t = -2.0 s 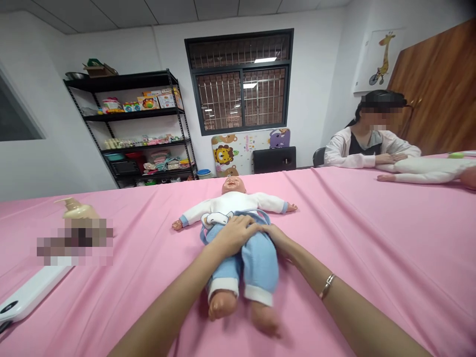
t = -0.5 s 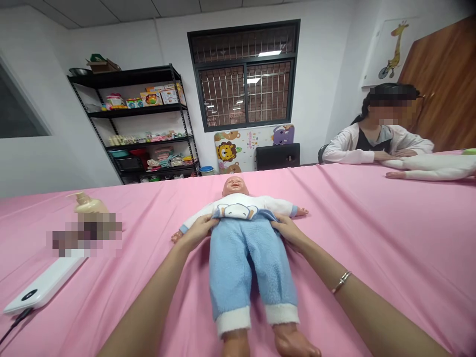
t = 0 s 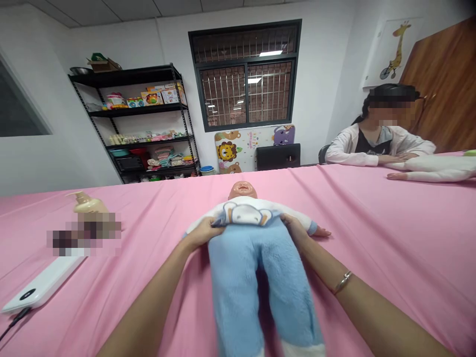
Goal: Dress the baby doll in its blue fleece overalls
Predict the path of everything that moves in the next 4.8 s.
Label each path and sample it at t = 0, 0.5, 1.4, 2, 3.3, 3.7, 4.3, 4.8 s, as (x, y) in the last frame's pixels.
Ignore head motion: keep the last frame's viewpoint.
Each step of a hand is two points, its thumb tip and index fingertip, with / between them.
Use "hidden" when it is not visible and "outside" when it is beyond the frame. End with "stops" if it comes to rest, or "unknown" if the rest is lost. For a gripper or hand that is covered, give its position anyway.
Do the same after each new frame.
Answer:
left hand: (225, 224)/(226, 231) (229, 214)/(231, 215) (224, 213)/(230, 215) (220, 217)/(219, 215) unknown

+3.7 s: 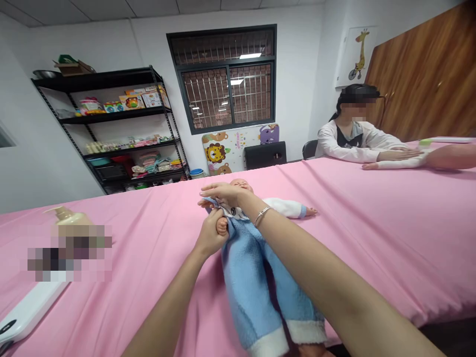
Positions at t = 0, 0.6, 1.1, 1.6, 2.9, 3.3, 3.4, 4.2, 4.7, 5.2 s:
left hand: (226, 228)/(227, 223) (182, 223)/(177, 219) (216, 210)/(217, 222) (223, 216)/(224, 219) (268, 201)/(267, 192) (269, 201)/(270, 185) (270, 201)/(271, 184) (275, 210)/(273, 207) (285, 219)/(284, 218) (262, 217)/(256, 210)
right hand: (202, 196)/(202, 193) (231, 189)/(236, 179) (274, 210)/(277, 212) (275, 217)/(278, 221) (283, 213)/(287, 202) (293, 195)/(306, 177) (291, 193)/(303, 175) (280, 203)/(276, 204) (258, 198)/(258, 200) unknown

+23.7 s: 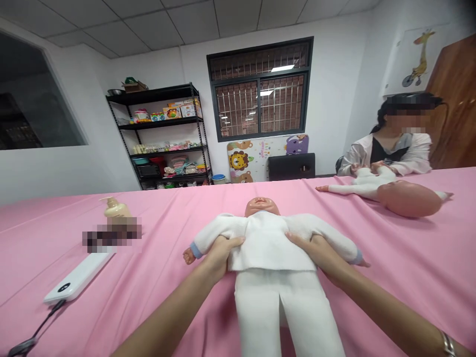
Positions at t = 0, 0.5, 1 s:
baby doll in white top with blue cuffs: (268, 250) (262, 236) (256, 225)
left hand: (246, 239)/(244, 233) (246, 226)/(243, 225) (239, 221)/(236, 223)
right hand: (289, 234)/(291, 237) (276, 226)/(281, 233) (272, 217)/(276, 221)

